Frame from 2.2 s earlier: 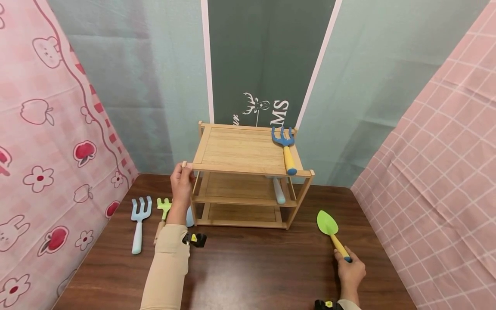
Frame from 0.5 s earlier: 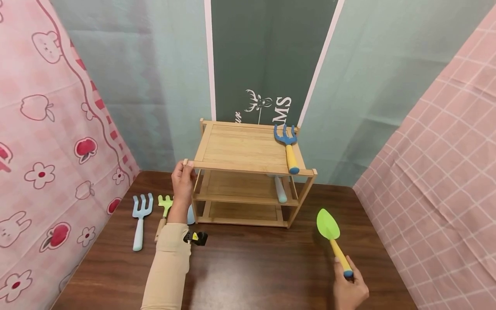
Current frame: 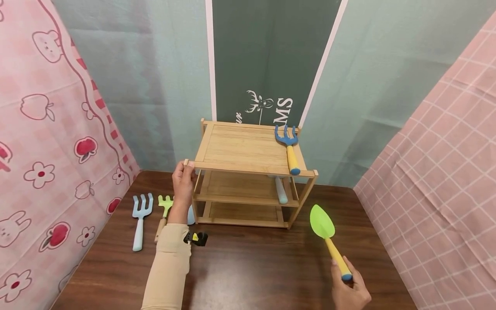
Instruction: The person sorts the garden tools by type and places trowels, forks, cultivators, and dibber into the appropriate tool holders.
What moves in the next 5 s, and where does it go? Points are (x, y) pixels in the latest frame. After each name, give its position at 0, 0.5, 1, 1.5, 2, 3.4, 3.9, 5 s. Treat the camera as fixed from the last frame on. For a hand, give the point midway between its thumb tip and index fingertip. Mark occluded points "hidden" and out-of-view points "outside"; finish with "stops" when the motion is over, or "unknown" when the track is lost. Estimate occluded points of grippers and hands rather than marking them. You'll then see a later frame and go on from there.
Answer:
green trowel with yellow handle: (329, 240) (329, 238) (324, 236) (310, 227) (298, 218) (267, 196) (260, 190) (255, 184)
right hand: (349, 264) (353, 264) (348, 263) (335, 252) (319, 240) (282, 213) (273, 203) (259, 196)

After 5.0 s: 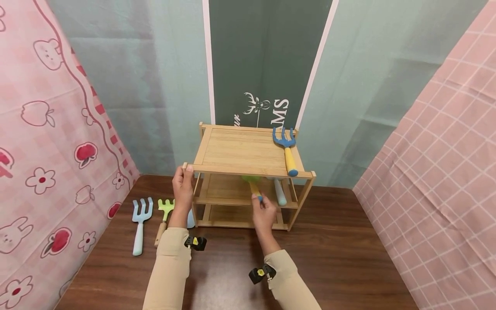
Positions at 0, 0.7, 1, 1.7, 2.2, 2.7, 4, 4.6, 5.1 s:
right hand: (258, 198) (254, 200) (254, 201) (260, 205) (272, 215) (298, 207) (314, 169) (314, 174) (314, 174)

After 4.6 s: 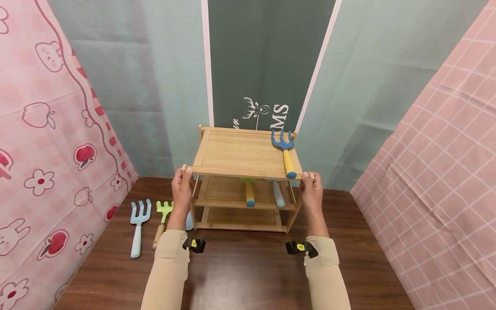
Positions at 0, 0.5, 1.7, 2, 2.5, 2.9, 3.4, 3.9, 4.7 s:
left hand: (193, 174) (195, 171) (188, 180) (188, 187) (183, 203) (186, 215) (185, 226) (181, 237) (179, 247)

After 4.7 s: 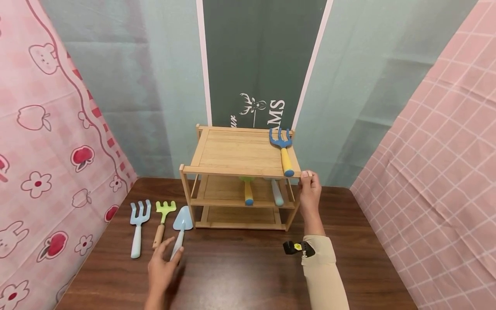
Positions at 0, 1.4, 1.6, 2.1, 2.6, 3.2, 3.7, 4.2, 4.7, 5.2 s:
light blue trowel: (181, 232) (181, 232) (181, 232) (180, 232) (177, 235) (170, 235) (167, 235) (162, 228) (160, 225) (161, 218)
left hand: (179, 246) (178, 251) (179, 252) (177, 253) (171, 251) (168, 253) (165, 255) (160, 252) (156, 249) (158, 244)

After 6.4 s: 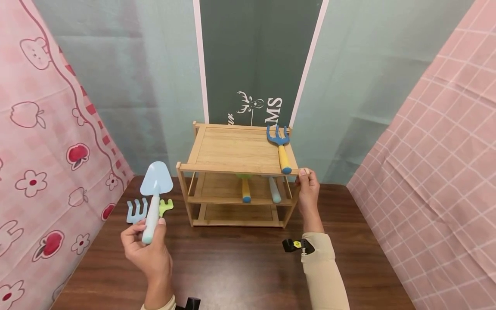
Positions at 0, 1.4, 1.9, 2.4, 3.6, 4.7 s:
light blue trowel: (155, 200) (176, 201) (185, 212) (194, 212) (204, 190) (207, 185)
left hand: (155, 226) (174, 233) (181, 244) (191, 242) (204, 206) (209, 194)

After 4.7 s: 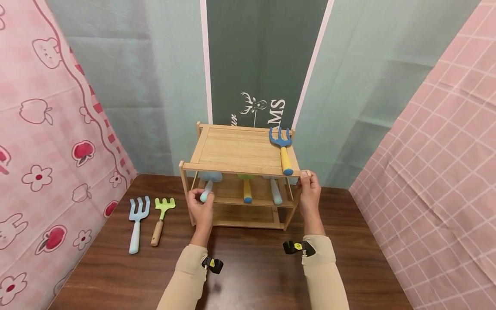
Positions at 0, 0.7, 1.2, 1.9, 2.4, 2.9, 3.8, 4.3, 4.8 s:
left hand: (210, 194) (216, 193) (218, 197) (217, 198) (217, 206) (212, 216) (197, 235) (186, 235) (176, 237)

